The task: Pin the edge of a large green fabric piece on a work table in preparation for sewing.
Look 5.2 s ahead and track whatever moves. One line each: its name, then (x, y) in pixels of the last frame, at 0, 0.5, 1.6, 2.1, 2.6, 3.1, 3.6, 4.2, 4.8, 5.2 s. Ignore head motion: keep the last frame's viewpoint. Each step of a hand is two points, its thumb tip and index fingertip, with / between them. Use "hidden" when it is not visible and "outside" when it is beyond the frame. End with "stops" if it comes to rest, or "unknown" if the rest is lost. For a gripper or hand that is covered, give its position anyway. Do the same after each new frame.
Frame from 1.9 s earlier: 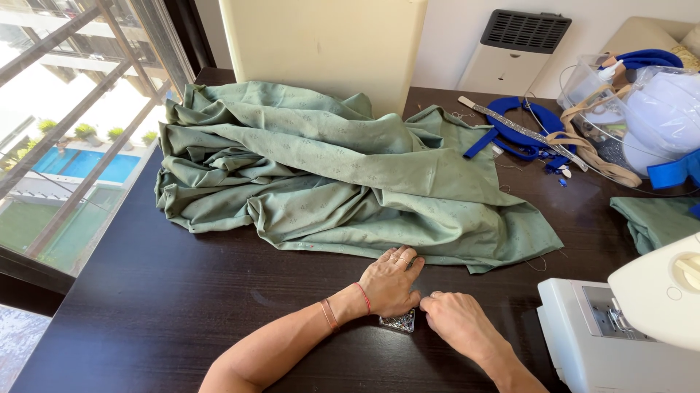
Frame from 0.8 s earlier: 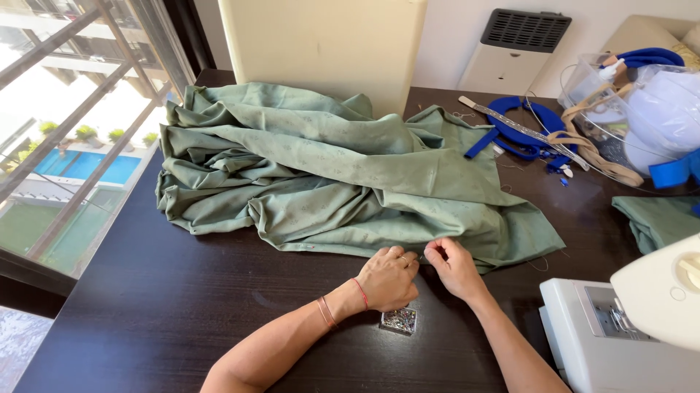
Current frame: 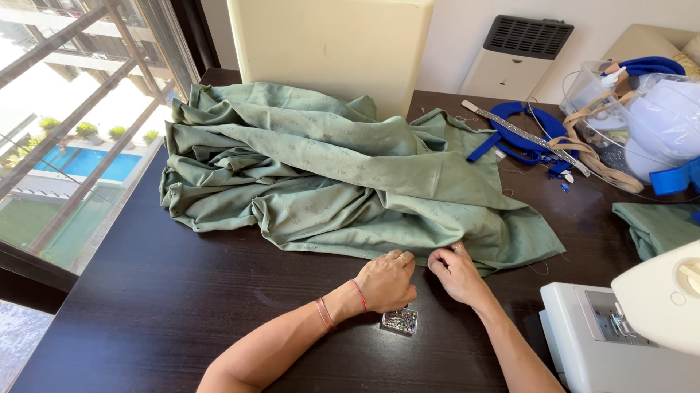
large green fabric piece: (349, 176) (348, 176) (341, 176) (342, 180) (336, 176) (333, 176) (327, 173) (329, 169) (326, 174) (327, 181)
left hand: (412, 288)/(411, 266) (419, 288)/(412, 262) (358, 268)/(360, 240) (370, 244)/(375, 235) (323, 228)/(330, 223) (302, 252)/(308, 246) (294, 219)/(298, 212) (295, 228)/(300, 221) (303, 239)/(310, 234) (332, 282)/(327, 268)
right hand: (430, 262)/(429, 263) (430, 261)/(427, 261) (463, 271)/(459, 254) (502, 268)/(494, 261) (459, 266)/(452, 258) (489, 229)/(487, 224) (495, 200)/(491, 192) (517, 200)/(511, 206) (463, 251)/(455, 233) (415, 283)/(417, 280)

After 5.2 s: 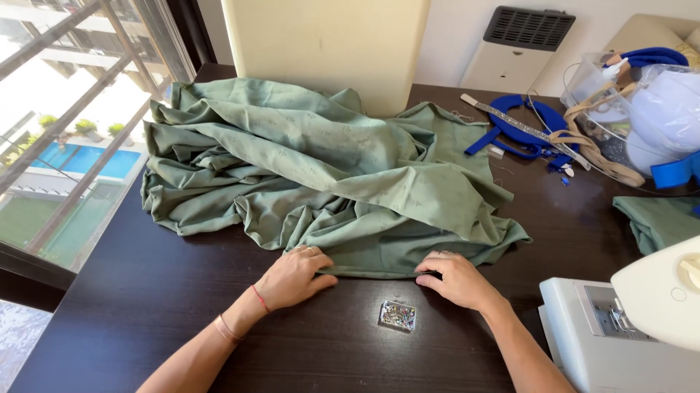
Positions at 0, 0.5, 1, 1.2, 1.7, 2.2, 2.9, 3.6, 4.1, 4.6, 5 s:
left hand: (335, 279)/(329, 265) (328, 268)/(328, 257) (327, 266)/(327, 259) (327, 265)/(327, 259) (324, 269)/(325, 258) (318, 276)/(315, 270) (317, 271)/(310, 269) (315, 269)/(306, 267) stops
right hand: (418, 279)/(420, 276) (416, 268)/(417, 265) (442, 259)/(443, 262) (464, 265)/(455, 264) (431, 275)/(426, 273) (426, 280)/(427, 278) (421, 292)/(421, 282) (419, 274)/(423, 276) (419, 278)/(426, 265) (418, 276)/(419, 272) (416, 280)/(419, 278)

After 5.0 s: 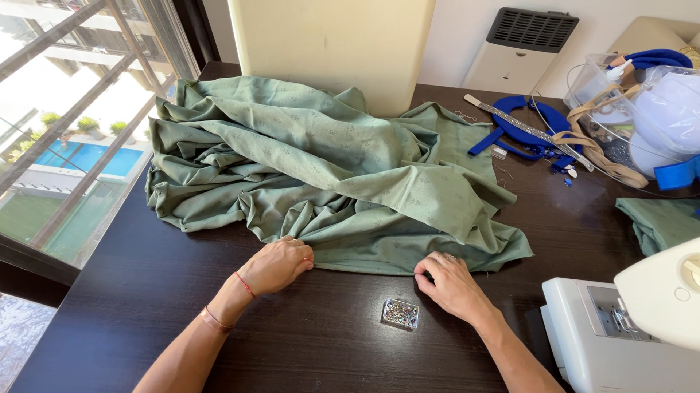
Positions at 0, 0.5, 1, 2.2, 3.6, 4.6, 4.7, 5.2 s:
left hand: (314, 265)/(306, 265) (311, 270)/(305, 266) (310, 264)/(306, 263) (311, 264)/(302, 258) (299, 257)/(293, 252) (300, 264)/(294, 255) (300, 265)/(294, 256) (393, 272)/(398, 272)
right hand: (417, 279)/(421, 277) (416, 285)/(416, 279) (417, 286)/(414, 279) (422, 270)/(438, 280) (411, 278)/(417, 273) stops

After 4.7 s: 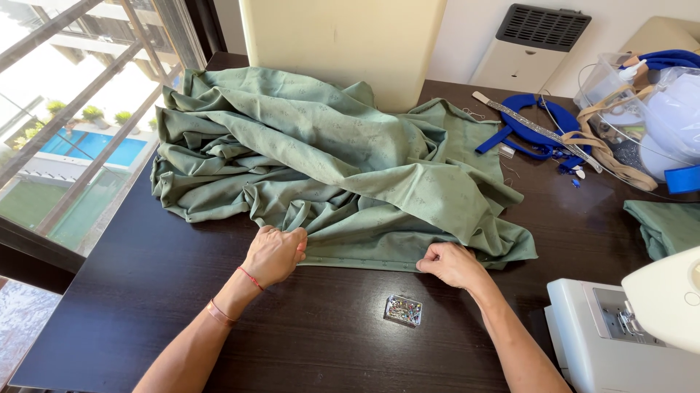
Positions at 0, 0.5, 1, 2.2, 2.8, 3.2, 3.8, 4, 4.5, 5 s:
left hand: (304, 258)/(299, 249) (397, 268)/(403, 268) (391, 271)/(397, 267) (390, 274)/(394, 270) (391, 274)/(390, 274) (389, 275)/(389, 276) (391, 275)/(393, 274) (389, 275)/(392, 273) (404, 274)/(404, 269) (370, 229)/(367, 224)
right hand: (417, 268)/(425, 270) (415, 268)/(426, 270) (411, 280)/(415, 283) (414, 280)/(403, 264) (409, 263)/(411, 258) (415, 272)/(419, 270) (414, 267)/(416, 268) (412, 268)/(415, 268) (410, 271)/(411, 257) (468, 260)/(469, 248)

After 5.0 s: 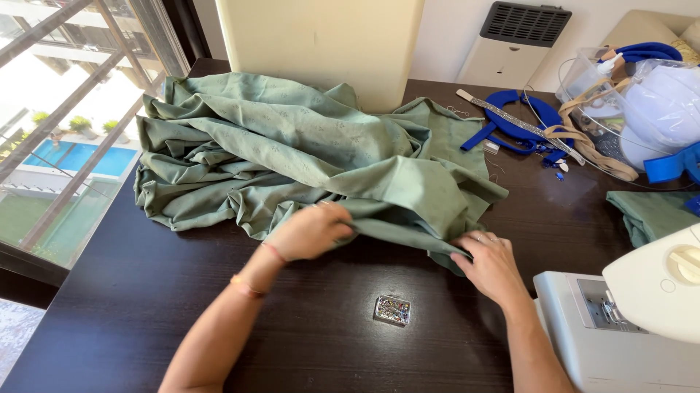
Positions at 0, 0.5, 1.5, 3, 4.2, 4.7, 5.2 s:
large green fabric piece: (322, 166) (323, 168) (329, 171) (337, 176) stops
left hand: (354, 230)/(352, 225) (280, 214)/(284, 212) (315, 237)/(311, 230) (331, 284)/(335, 270) (302, 262)/(306, 247) (315, 257)/(314, 255) (310, 262)/(311, 255)
right hand: (454, 257)/(455, 245) (483, 226)/(488, 219) (469, 270)/(471, 226) (415, 290)/(410, 268) (431, 269)/(433, 265) (423, 265)/(420, 260) (424, 268)/(427, 263)

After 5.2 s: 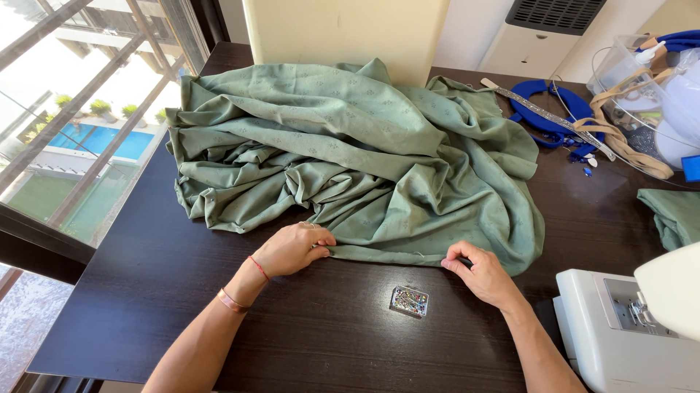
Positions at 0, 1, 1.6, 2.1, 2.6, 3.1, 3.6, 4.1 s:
left hand: (328, 252)/(330, 245) (329, 251)/(323, 249) (331, 257)/(322, 255) (343, 257)/(326, 254) (340, 274)/(333, 253) (378, 275)/(372, 268) (374, 262)/(371, 260) (365, 260)/(389, 262)
right hand: (444, 263)/(447, 259) (437, 274)/(440, 262) (438, 273)/(446, 275) (449, 271)/(461, 277) stops

